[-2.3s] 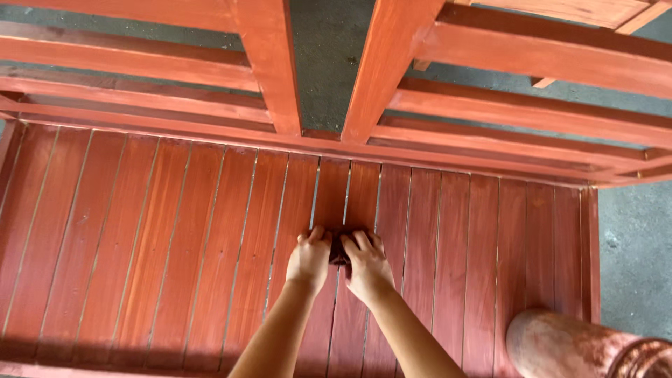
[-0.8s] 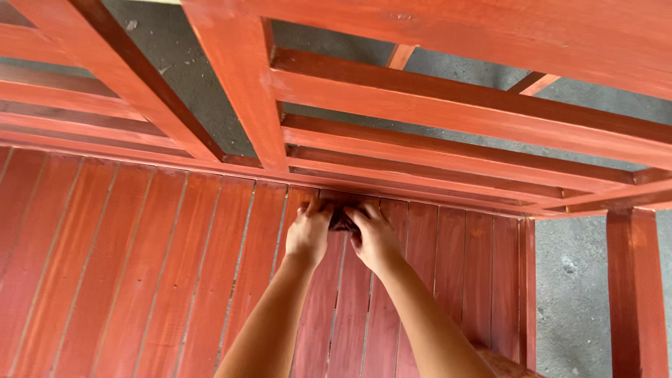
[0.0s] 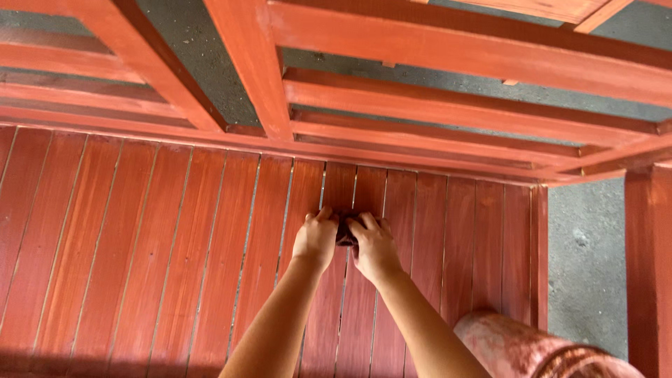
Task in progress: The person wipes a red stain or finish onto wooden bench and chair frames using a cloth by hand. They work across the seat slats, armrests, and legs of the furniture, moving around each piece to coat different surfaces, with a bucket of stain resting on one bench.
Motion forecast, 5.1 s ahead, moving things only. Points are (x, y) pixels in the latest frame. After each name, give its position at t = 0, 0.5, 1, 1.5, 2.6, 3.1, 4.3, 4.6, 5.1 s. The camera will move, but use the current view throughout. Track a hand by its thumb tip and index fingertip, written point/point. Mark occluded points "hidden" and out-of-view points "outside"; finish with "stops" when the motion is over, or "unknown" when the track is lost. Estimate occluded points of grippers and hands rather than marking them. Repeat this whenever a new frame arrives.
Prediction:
dark red stained cloth: (345, 232) (334, 346) (327, 345) (392, 205) (377, 293) (368, 352) (403, 362) (403, 339) (410, 327)
stain-covered plastic bucket: (541, 355) (541, 355) (541, 355) (541, 355) (541, 355) (541, 355) (402, 297) (306, 264) (277, 273)
left hand: (327, 231)/(335, 224) (315, 346)/(320, 340) (307, 355)/(311, 353) (370, 208)/(378, 202) (357, 296)/(360, 289) (354, 349)/(354, 345) (358, 337)/(321, 307) (273, 314)/(253, 306) (249, 317)/(229, 312)
right hand: (357, 245)/(349, 220) (342, 370)/(337, 343) (337, 366)/(335, 354) (405, 220)/(397, 198) (393, 320)/(384, 289) (385, 373)/(381, 359) outside/(410, 371) (422, 360)/(414, 340) (432, 347)/(424, 333)

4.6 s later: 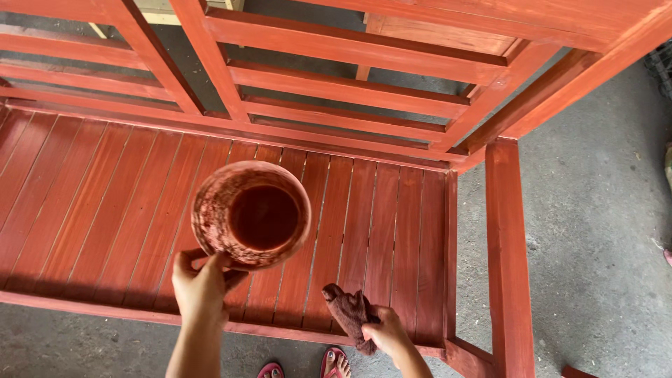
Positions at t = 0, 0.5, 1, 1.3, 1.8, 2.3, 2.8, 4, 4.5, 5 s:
dark red stained cloth: (351, 314) (357, 303) (354, 277) (375, 225) (379, 198) (373, 208) (358, 288) (373, 192) (364, 226) (407, 203)
stain-covered plastic bucket: (253, 216) (233, 225) (222, 237) stops
left hand: (225, 255)/(211, 249) (208, 260)/(194, 258) (323, 291)/(301, 273) (369, 236)/(369, 217) (366, 204)/(370, 184) (359, 209)/(365, 203) (342, 292)/(348, 280) (356, 204)/(364, 186) (346, 232)/(354, 218) (386, 222)/(393, 197)
right hand: (364, 331)/(361, 316) (374, 320)/(369, 309) (376, 288)/(369, 275) (391, 233)/(378, 218) (387, 213)/(383, 185) (382, 226)/(378, 199) (372, 309)/(366, 279) (377, 218)/(380, 194) (371, 242)/(369, 213) (410, 221)/(409, 196)

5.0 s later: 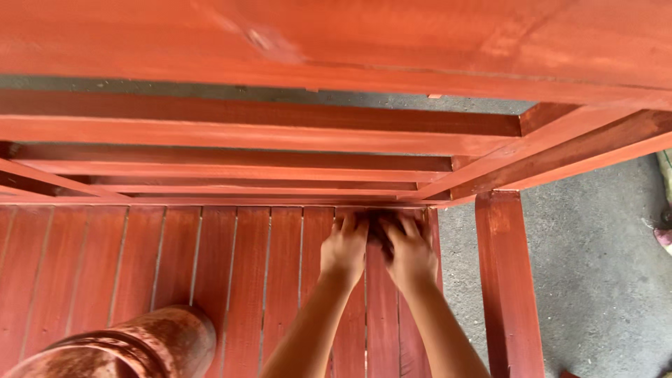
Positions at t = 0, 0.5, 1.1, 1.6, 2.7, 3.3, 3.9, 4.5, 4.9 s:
dark red stained cloth: (377, 232) (372, 261) (388, 220) (384, 225) outside (353, 314) (328, 228) (332, 287) (336, 361)
left hand: (355, 256)/(359, 225) (355, 273)/(357, 254) (376, 240)/(376, 215) (371, 232)/(372, 229) outside (327, 320)/(335, 308) (316, 234)/(316, 197) (318, 290)/(317, 266) (318, 369)/(321, 350)
right hand: (382, 254)/(378, 225) (379, 282)/(379, 247) (393, 241)/(393, 215) (396, 247)/(393, 214) outside (369, 311)/(364, 299) (325, 248)/(326, 203) (327, 305)/(328, 269) outside/(331, 348)

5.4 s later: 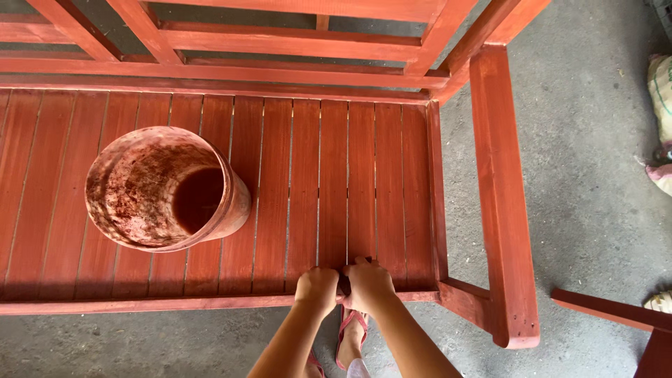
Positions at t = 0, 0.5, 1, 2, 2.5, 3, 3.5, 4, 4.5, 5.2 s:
dark red stained cloth: (343, 286) (361, 307) (402, 282) (375, 282) (382, 282) (159, 281) outside outside outside (122, 289)
left hand: (334, 295)/(329, 286) (351, 313)/(345, 304) (384, 285)/(387, 278) (362, 293)/(363, 289) (362, 284)/(363, 281) (145, 311)/(132, 288) (6, 355)/outside outside outside outside
right hand: (345, 303)/(350, 277) (371, 324)/(370, 298) (399, 294)/(405, 271) (372, 294)/(381, 278) (371, 293)/(376, 270) (172, 282)/(157, 263) (2, 270)/outside outside outside (131, 295)/(115, 270)

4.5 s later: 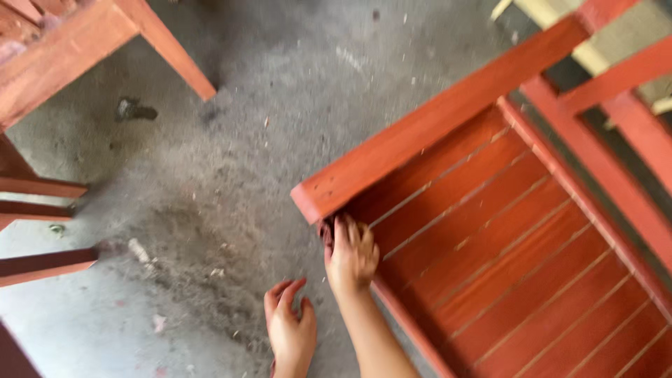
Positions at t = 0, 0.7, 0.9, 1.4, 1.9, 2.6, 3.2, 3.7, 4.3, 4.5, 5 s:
dark red stained cloth: (327, 233) outside (368, 309) (353, 315) outside outside outside outside outside outside outside
left hand: (303, 302)/(300, 283) (310, 304)/(317, 289) (288, 299)/(295, 283) (338, 306)/(354, 292) outside outside outside outside outside outside outside
right hand: (333, 244)/(341, 220) outside/(443, 371) (371, 327)/(381, 302) (353, 339)/(371, 309) outside outside outside outside outside outside outside

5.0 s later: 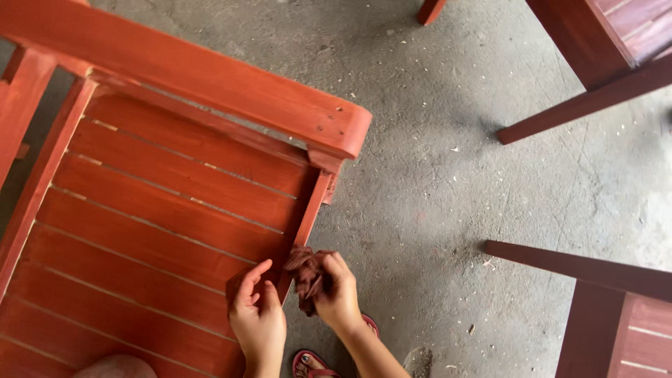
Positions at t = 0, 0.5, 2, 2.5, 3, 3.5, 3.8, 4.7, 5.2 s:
dark red stained cloth: (306, 276) (320, 232) (320, 192) (339, 215) (359, 238) (330, 205) (311, 262) (329, 167) (288, 258)
left hand: (266, 282)/(266, 264) (277, 246)/(265, 226) (268, 245)/(267, 222) (270, 247)/(268, 224) (276, 248)/(276, 224) (282, 241)/(282, 218) (285, 231)/(284, 209) (280, 190)/(273, 168) (220, 337)/(215, 321)
right hand: (315, 264)/(317, 250) (312, 243)/(321, 225) (314, 201)/(324, 193) (313, 206)/(318, 200) (402, 240)/(387, 218) (332, 205)/(334, 196) (310, 258)/(314, 251) (326, 166)/(331, 155) (281, 264)/(288, 251)

